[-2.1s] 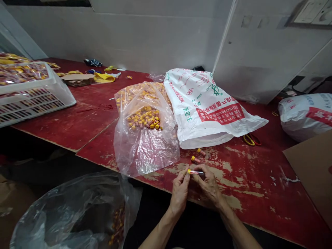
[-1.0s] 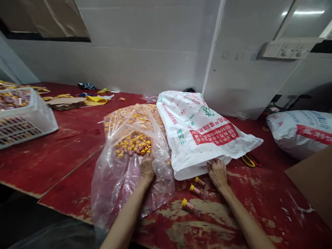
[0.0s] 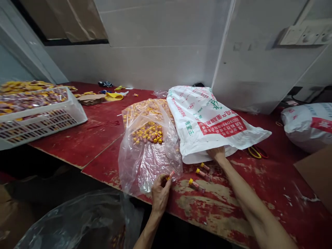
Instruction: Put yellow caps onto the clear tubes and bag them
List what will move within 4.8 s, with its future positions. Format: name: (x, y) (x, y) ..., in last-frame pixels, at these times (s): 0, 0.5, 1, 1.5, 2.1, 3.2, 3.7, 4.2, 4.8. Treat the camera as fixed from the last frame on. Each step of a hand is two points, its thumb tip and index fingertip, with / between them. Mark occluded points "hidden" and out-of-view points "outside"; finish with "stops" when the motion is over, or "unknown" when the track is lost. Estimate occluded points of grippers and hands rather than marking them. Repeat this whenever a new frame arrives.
clear tube with yellow cap: hidden (204, 189) (197, 195) (194, 189) (197, 189) stops
clear tube with yellow cap: hidden hidden hidden hidden hidden (195, 189) (199, 203) (189, 191) (191, 191)
left hand: (171, 177)/(169, 176) (193, 193)/(192, 187) (192, 197)/(196, 192) (160, 151)/(163, 148) (157, 143)/(158, 142) (190, 192)/(187, 186) (194, 202)/(196, 192) (168, 173)/(172, 171) (156, 140)/(156, 139)
right hand: (209, 148)/(207, 145) (207, 190)/(209, 185) (196, 196)/(193, 193) (195, 191)/(192, 184) (210, 151)/(208, 150) (210, 197)/(202, 185) (202, 208)/(195, 198) (191, 197)/(189, 187) (202, 185)/(200, 177)

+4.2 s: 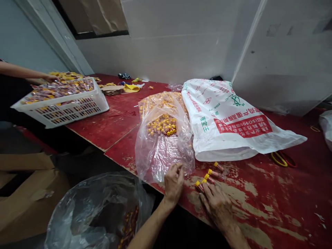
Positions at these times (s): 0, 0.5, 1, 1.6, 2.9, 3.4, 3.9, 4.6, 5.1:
clear tube with yellow cap: hidden hidden hidden (201, 178) (240, 181) hidden hidden (242, 183) (242, 183)
clear tube with yellow cap: hidden hidden hidden hidden hidden hidden hidden (212, 197) (236, 184)
left hand: (181, 167)/(185, 166) (170, 133)/(170, 132) unknown
right hand: (202, 194)/(201, 184) (216, 184)/(214, 176) unknown

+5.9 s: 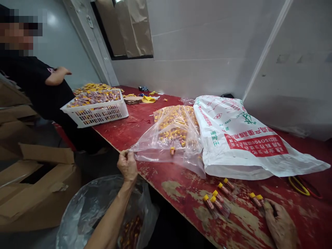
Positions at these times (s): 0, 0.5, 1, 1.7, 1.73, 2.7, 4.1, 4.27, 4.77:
left hand: (132, 152)/(133, 150) (160, 155)/(164, 153) (154, 145)/(156, 148) (146, 144)/(149, 142) (145, 143)/(148, 141) (146, 130)/(150, 135) (164, 145)/(164, 136) (172, 162)/(174, 156) (147, 156)/(150, 158)
right hand: (265, 203)/(264, 201) (264, 206)/(265, 201) (264, 205)/(264, 201) (196, 178)/(192, 173) (187, 176)/(183, 172) unknown

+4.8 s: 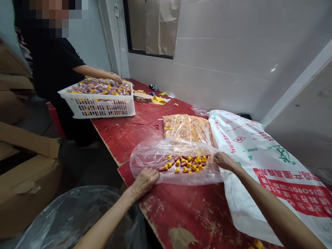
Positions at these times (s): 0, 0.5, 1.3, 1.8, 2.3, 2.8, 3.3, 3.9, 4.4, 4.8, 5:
clear plastic bag of yellow caps: (182, 151) (184, 160) (183, 154) (184, 153) (183, 153) (184, 154) (179, 147) stops
left hand: (155, 176)/(157, 179) (177, 180)/(183, 169) (172, 150)/(167, 142) (158, 142)/(161, 141) (148, 144)/(148, 140) (171, 196)/(168, 200) (209, 235)/(204, 231) (205, 234)/(201, 213) (215, 242)/(211, 240) outside outside
right hand: (215, 157)/(217, 163) (221, 173)/(217, 163) (206, 134)/(204, 140) (196, 174)/(193, 162) (211, 185)/(205, 179) (214, 192)/(213, 191) outside outside outside outside outside

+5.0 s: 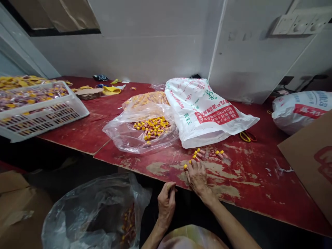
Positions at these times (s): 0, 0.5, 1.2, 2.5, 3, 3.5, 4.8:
clear tube with yellow cap: (194, 167) (194, 167) (194, 167) hidden hidden (203, 179) (188, 184)
clear tube with yellow cap: (187, 169) hidden hidden (186, 187) (188, 186) (186, 190) (182, 184)
left hand: (173, 188)/(176, 185) (187, 186)/(190, 187) (195, 187)/(196, 189) (191, 181)/(191, 180) (192, 176)/(193, 179) (191, 180)/(194, 181) (191, 178)/(189, 174)
right hand: (190, 170)/(188, 167) (222, 183)/(223, 189) (223, 180)/(225, 186) (219, 173)/(221, 179) unknown

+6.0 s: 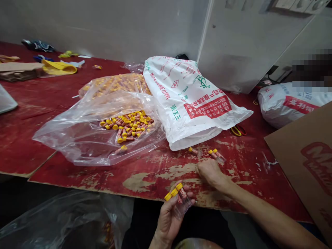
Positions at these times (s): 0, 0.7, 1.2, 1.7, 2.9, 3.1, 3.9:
clear tube with yellow cap: (182, 197) (176, 198) (177, 202) (180, 202) (175, 202) (174, 203) (177, 205)
clear tube with yellow cap: (193, 151) (193, 151) (190, 154) hidden (183, 195) (182, 194) (183, 198)
clear tube with yellow cap: hidden (179, 187) (180, 199) (183, 196) (180, 199) (179, 198) (179, 201)
clear tube with yellow cap: (178, 200) (172, 203) (173, 207) (175, 205) (173, 210) (172, 209) (175, 209)
clear tube with yellow cap: (172, 203) (168, 205) (168, 209) (170, 205) (168, 208) (166, 207) (170, 206)
clear tube with yellow cap: (215, 156) (215, 156) (215, 156) (215, 156) (210, 156) (205, 164) (186, 192)
left hand: (179, 196)/(180, 183) (173, 194)/(174, 187) (173, 202)/(174, 192) (175, 199)/(178, 190) (167, 205)/(174, 184) (167, 204)/(174, 183) (171, 202)/(177, 180)
right hand: (200, 168)/(202, 170) (184, 188)/(181, 187) (190, 156)/(189, 155) unknown

